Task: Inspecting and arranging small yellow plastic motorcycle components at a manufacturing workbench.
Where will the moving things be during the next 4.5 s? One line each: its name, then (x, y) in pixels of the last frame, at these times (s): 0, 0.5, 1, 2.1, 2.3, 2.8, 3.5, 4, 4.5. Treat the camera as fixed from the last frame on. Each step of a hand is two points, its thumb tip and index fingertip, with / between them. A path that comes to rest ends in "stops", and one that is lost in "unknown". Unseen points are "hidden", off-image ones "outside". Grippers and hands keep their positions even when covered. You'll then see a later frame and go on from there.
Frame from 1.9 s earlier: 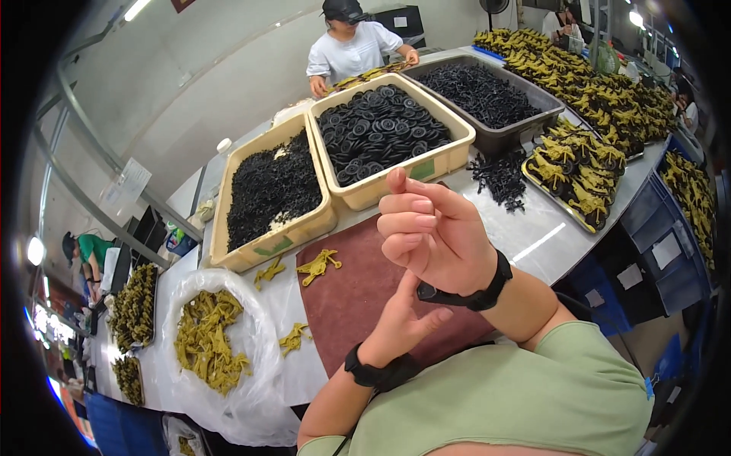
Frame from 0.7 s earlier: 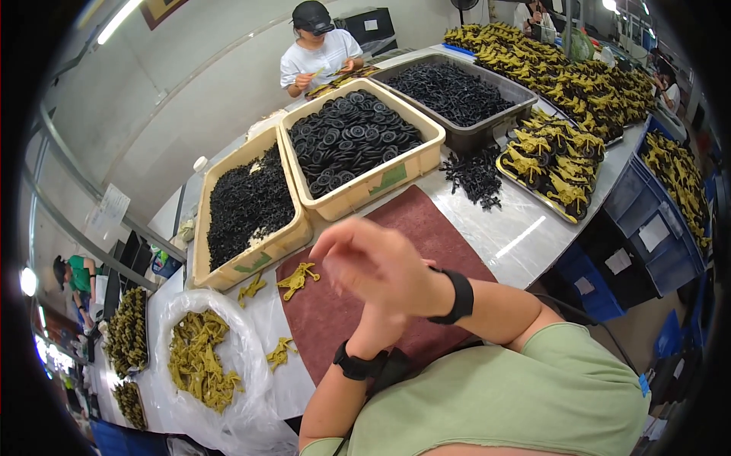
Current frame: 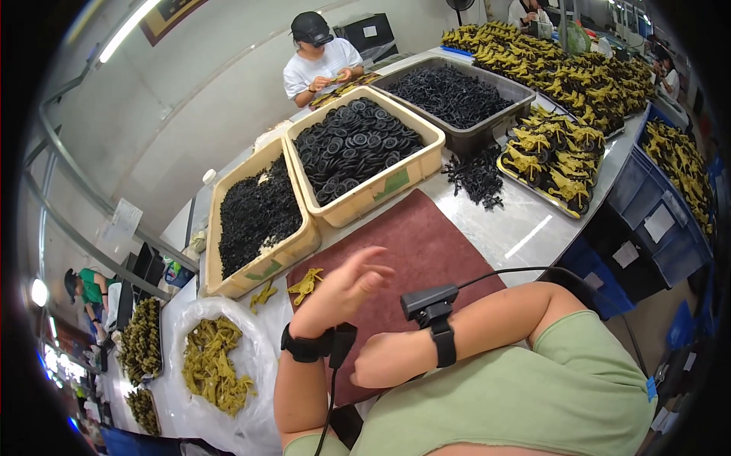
left hand: (384, 281)/(384, 252) (439, 325)/(448, 292) (418, 327)/(431, 313) (428, 296)/(416, 263) (435, 298)/(415, 261) (306, 255)/(308, 246) (339, 252)/(333, 239) (321, 248)/(322, 236) (319, 288)/(319, 280)
right hand: (377, 377)/(375, 372) (355, 296)/(355, 294) (343, 225)/(340, 236) (326, 232)/(329, 226) (339, 218)/(337, 219) (373, 356)/(360, 318) (360, 352)/(358, 337) (356, 355)/(353, 332) (401, 236)/(400, 239)

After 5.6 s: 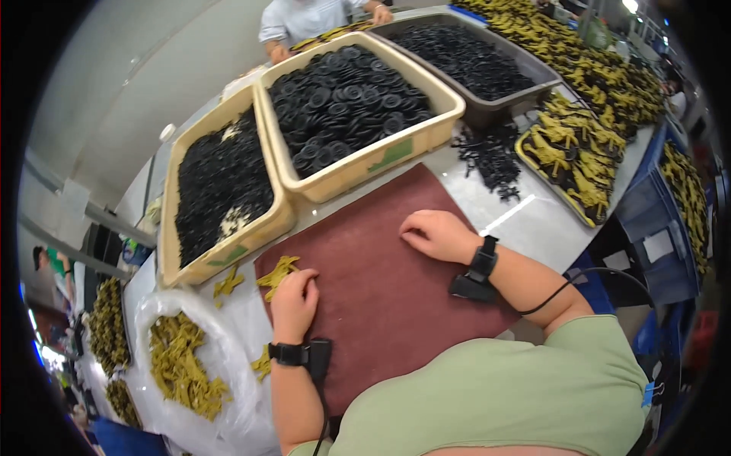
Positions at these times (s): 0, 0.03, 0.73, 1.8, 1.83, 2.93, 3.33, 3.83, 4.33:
left hand: (313, 282)/(315, 275) (310, 284)/(312, 277) (275, 284)/(279, 275) (292, 290)/(299, 280) (292, 290)/(298, 280) (251, 299)/(250, 293) (216, 355)/(203, 345) (200, 375)/(177, 373) (371, 326)/(323, 294)
right hand: (409, 238)/(408, 233) (407, 239)/(405, 235) (438, 192)/(432, 196) (496, 237)/(504, 235) (498, 239)/(507, 237) (476, 228)/(471, 223) (460, 225)/(454, 223) (448, 221)/(442, 217) (383, 317)/(350, 284)

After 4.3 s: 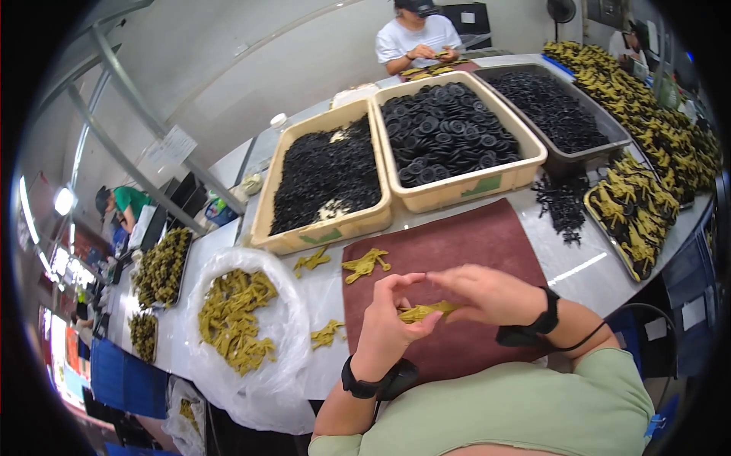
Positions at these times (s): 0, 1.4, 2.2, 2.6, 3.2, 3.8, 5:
yellow plastic motorcycle body half: (425, 311) (451, 295) (446, 225) (443, 241) (435, 244) (441, 242) (441, 242)
yellow plastic motorcycle mating shell: (416, 315) (443, 301) (319, 307) hidden hidden (319, 329) (319, 329)
left hand: (438, 316)/(407, 279) (462, 309)/(444, 270) (341, 313)/(320, 297) (345, 295)/(334, 278) (368, 281)/(373, 257) (382, 235)/(381, 217) (393, 241)/(392, 224)
right hand: (450, 310)/(433, 274) (459, 297)/(446, 303) (472, 230)/(464, 235) (463, 235)/(461, 222) (454, 257)/(440, 235) (390, 316)/(390, 320) (385, 349)/(394, 331)

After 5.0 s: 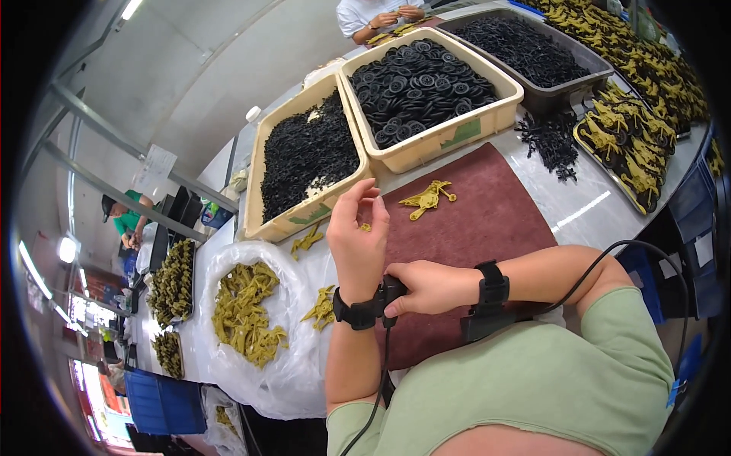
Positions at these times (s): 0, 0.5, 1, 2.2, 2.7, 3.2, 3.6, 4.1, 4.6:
left hand: (374, 200)/(369, 183) (374, 237)/(353, 205) outside outside/(327, 428) outside unknown
right hand: (386, 313)/(395, 293) (520, 306)/(568, 277) unknown

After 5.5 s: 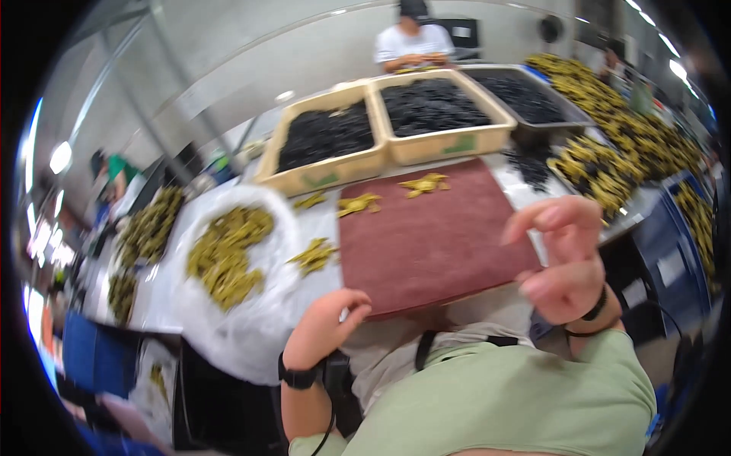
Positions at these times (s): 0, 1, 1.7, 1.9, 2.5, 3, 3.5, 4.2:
yellow plastic motorcycle body half: hidden hidden (400, 205) (412, 198) (431, 207) (479, 168) (474, 190) (472, 179)
yellow plastic motorcycle mating shell: hidden hidden (394, 207) (407, 200) (426, 210) (332, 220) hidden hidden
left hand: (366, 313)/(365, 303) (236, 261)/(227, 249) (403, 223)/(394, 181) (419, 222)/(405, 180) (451, 222)/(429, 189) (345, 233)/(327, 209) (394, 220)/(393, 191) (327, 214)/(327, 196)
right hand: (522, 279)/(524, 297) (469, 168)/(456, 163) (434, 193)/(421, 186) (424, 199)/(414, 209) (437, 209)/(425, 211) (494, 173)/(484, 169) (488, 192)/(490, 185) (491, 180)/(486, 161)

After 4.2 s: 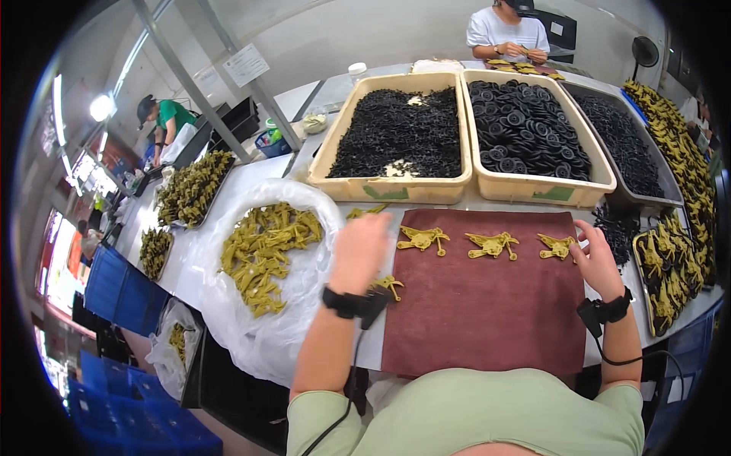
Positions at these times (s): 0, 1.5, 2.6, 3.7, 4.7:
yellow plastic motorcycle body half: hidden hidden hidden (435, 283) (456, 311)
yellow plastic motorcycle mating shell: hidden hidden hidden (428, 278) (448, 304)
left hand: (384, 239)/(387, 217) (355, 289)/(338, 261) (275, 262)/(280, 252) (417, 261)/(420, 249) (467, 334)/(468, 290)
right hand: (574, 248)/(576, 223) (447, 302)/(443, 305) (454, 301)/(447, 282) (460, 309)/(449, 268) (457, 319)/(451, 332)

